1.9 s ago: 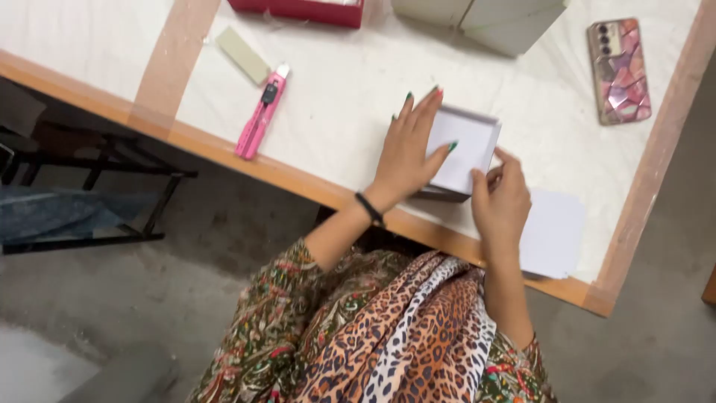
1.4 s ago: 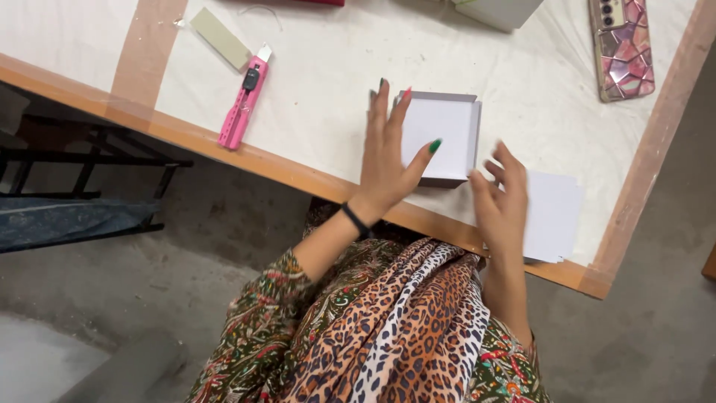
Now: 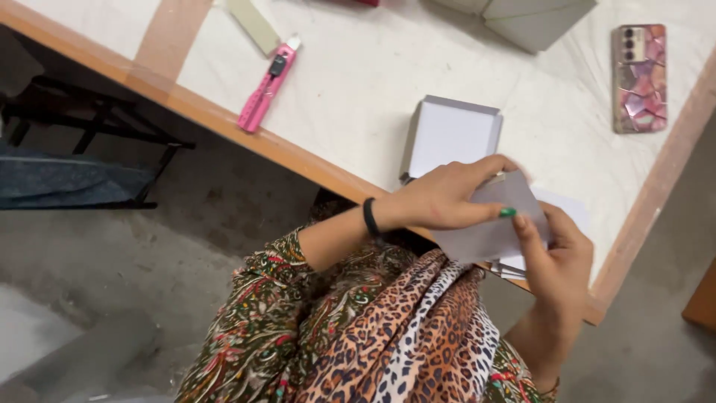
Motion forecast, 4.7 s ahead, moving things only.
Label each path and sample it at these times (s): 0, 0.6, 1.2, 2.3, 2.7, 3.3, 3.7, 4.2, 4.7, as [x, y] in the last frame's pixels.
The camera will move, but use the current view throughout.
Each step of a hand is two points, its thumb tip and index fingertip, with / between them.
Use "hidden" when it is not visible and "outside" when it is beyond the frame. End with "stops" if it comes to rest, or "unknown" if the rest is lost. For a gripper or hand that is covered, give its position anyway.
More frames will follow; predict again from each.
white notched cardboard blank: [490, 224] [468, 152] [469, 133] stops
white notched cardboard blank: [562, 213] [562, 213] [562, 213] [562, 213] [562, 229] [575, 217] [586, 255] [499, 257] [474, 257]
left hand: [505, 214]/[520, 173] [457, 136]/[437, 76] [453, 132]/[440, 76] [537, 275]/[537, 219] [533, 263]/[518, 211] [543, 258]/[531, 191] [566, 251]/[565, 238] [524, 233]/[541, 205] [501, 226]/[527, 192]
right hand: [534, 218]/[565, 196] [490, 175]/[499, 170] [476, 162]/[511, 140] [567, 248]/[582, 245] [558, 238]/[595, 236] [574, 237]/[597, 234] [605, 253]/[598, 237] [558, 225]/[560, 212] [525, 241]/[514, 226]

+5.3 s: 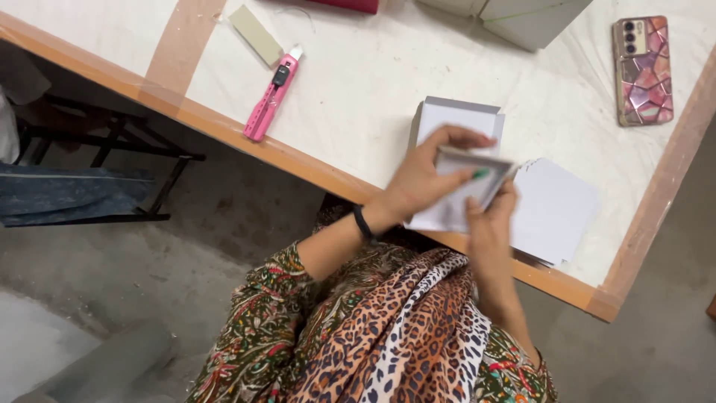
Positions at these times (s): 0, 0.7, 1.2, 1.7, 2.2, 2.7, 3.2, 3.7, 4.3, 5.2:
white notched cardboard blank: [461, 193] [459, 141] [458, 142] [458, 142] [458, 142] [458, 142] hidden hidden hidden hidden
white notched cardboard blank: [550, 212] [550, 212] [550, 212] [550, 212] [550, 233] [510, 214] [468, 154] [457, 146] stops
white notched cardboard blank: hidden hidden hidden hidden [560, 203] [560, 203] [560, 203] [560, 203] [560, 203] [502, 238]
left hand: [476, 173]/[479, 141] [448, 140]/[428, 93] [470, 153]/[448, 92] [519, 258]/[517, 198] [531, 222]/[533, 212] [448, 235]/[508, 175] [460, 149]/[444, 95] [454, 150]/[433, 96] [530, 243]/[521, 186] [511, 219]/[509, 189]
right hand: [469, 198]/[505, 171] [489, 163]/[499, 142] [504, 166]/[516, 149] [549, 238]/[581, 237] [556, 223]/[568, 210] [536, 211]/[535, 210] [489, 175]/[501, 160] [479, 165]/[498, 145] [551, 231]/[588, 230] [537, 210]/[565, 185]

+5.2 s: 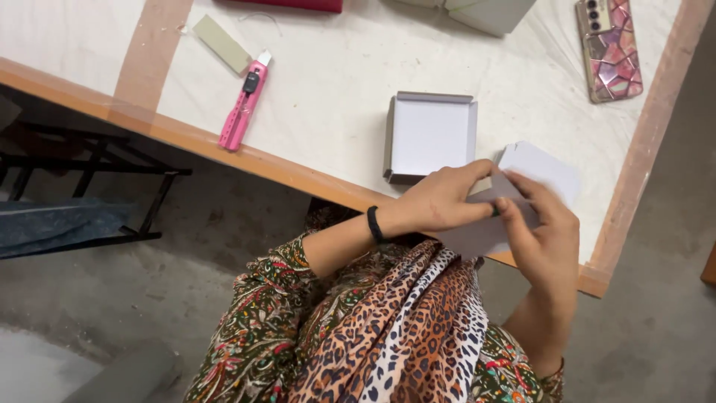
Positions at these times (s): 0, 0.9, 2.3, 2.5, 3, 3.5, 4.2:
white notched cardboard blank: [483, 224] [451, 121] [432, 137] [432, 137] [432, 137] [432, 137] hidden
white notched cardboard blank: [546, 175] [546, 175] [546, 175] [546, 175] [562, 237] [484, 240] [441, 138]
left hand: [492, 205]/[488, 174] [433, 106]/[403, 56] [497, 218]/[509, 181] [518, 229]/[503, 168] [535, 236]/[545, 196] [486, 211]/[488, 178] [429, 126]/[398, 71]
right hand: [515, 193]/[542, 165] [476, 135]/[492, 106] [530, 173]/[560, 154] [550, 215]/[584, 211] [580, 242]/[576, 215] [515, 217]/[539, 192] [469, 154]/[492, 125]

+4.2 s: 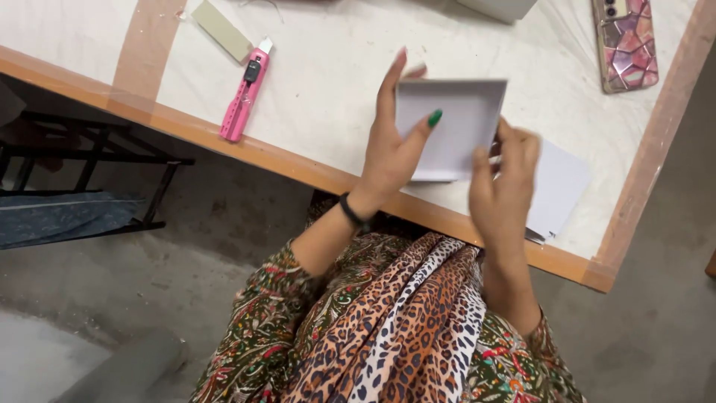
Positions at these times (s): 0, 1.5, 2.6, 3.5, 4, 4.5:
white notched cardboard blank: [450, 130] [450, 111] [450, 111] hidden hidden hidden
white notched cardboard blank: [553, 188] [567, 217] [459, 156] [449, 122] stops
white notched cardboard blank: hidden [552, 168] [552, 168] [552, 168] [576, 209] [509, 211]
left hand: [438, 118]/[408, 61] [536, 208]/[529, 156] [454, 141]/[446, 118] [527, 238]/[550, 199] [544, 207]/[534, 149] [500, 196]/[493, 176]
right hand: [478, 148]/[503, 117] [609, 235]/[610, 231] [457, 182]/[501, 156] [553, 199]/[590, 193] [612, 232]/[608, 230] [525, 198]/[566, 171]

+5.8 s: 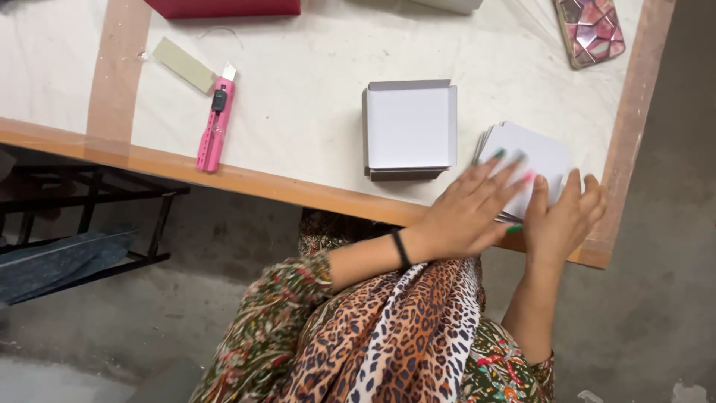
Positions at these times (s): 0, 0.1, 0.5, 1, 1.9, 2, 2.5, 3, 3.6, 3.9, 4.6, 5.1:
white notched cardboard blank: [526, 165] [526, 165] [547, 210] [454, 207] [403, 132] [403, 134] [398, 132] [398, 132] [398, 132] [398, 132] hidden hidden
white notched cardboard blank: hidden hidden [514, 174] [514, 174] [514, 174] [514, 174] [514, 174] [560, 182] [459, 202] [412, 218] [395, 139] [402, 135]
left hand: [513, 226]/[533, 181] [509, 210]/[499, 150] [505, 213]/[480, 129] [446, 184]/[442, 152] [397, 111]/[362, 59] [395, 106]/[350, 53] [464, 208]/[473, 170] [507, 228]/[497, 148] [460, 188]/[446, 161] [425, 185]/[448, 159] [389, 100]/[355, 53] [390, 99]/[390, 78]
right hand: [538, 181]/[567, 173] [532, 191]/[570, 184] [573, 211]/[581, 196] [473, 175]/[508, 138] [438, 130]/[449, 93] [439, 130]/[454, 103] [514, 168]/[531, 155] [561, 213]/[586, 191] [479, 206]/[512, 191] [465, 167]/[473, 165] [438, 122]/[444, 98] [437, 131]/[440, 113]

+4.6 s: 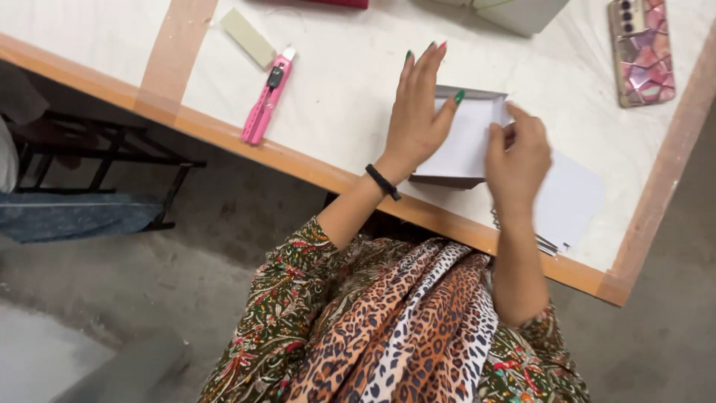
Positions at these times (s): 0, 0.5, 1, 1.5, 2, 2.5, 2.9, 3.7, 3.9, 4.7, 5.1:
white notched cardboard blank: [563, 201] [563, 201] [563, 201] [616, 227] [579, 199] [528, 171] [476, 134] [472, 125] stops
white notched cardboard blank: hidden hidden hidden [592, 201] [592, 201] [592, 201] [592, 201] [592, 201] [592, 201] [581, 219] [525, 237]
left hand: [458, 97]/[440, 45] [454, 98]/[457, 78] [538, 241]/[548, 186] [561, 219]/[543, 155] [526, 196]/[554, 138] [484, 159]/[493, 95] [449, 115]/[438, 60] [449, 109]/[420, 59] [471, 112]/[442, 51] [558, 207]/[553, 195] [525, 212]/[522, 196]
right hand: [500, 128]/[511, 106] [495, 137]/[502, 120] [566, 227]/[603, 227] [642, 264]/[631, 235] [564, 224]/[595, 219] [512, 189]/[562, 163] [496, 150]/[514, 123] [492, 142]/[511, 116] [502, 165]/[527, 140] [595, 221]/[601, 210] [569, 203]/[591, 183]

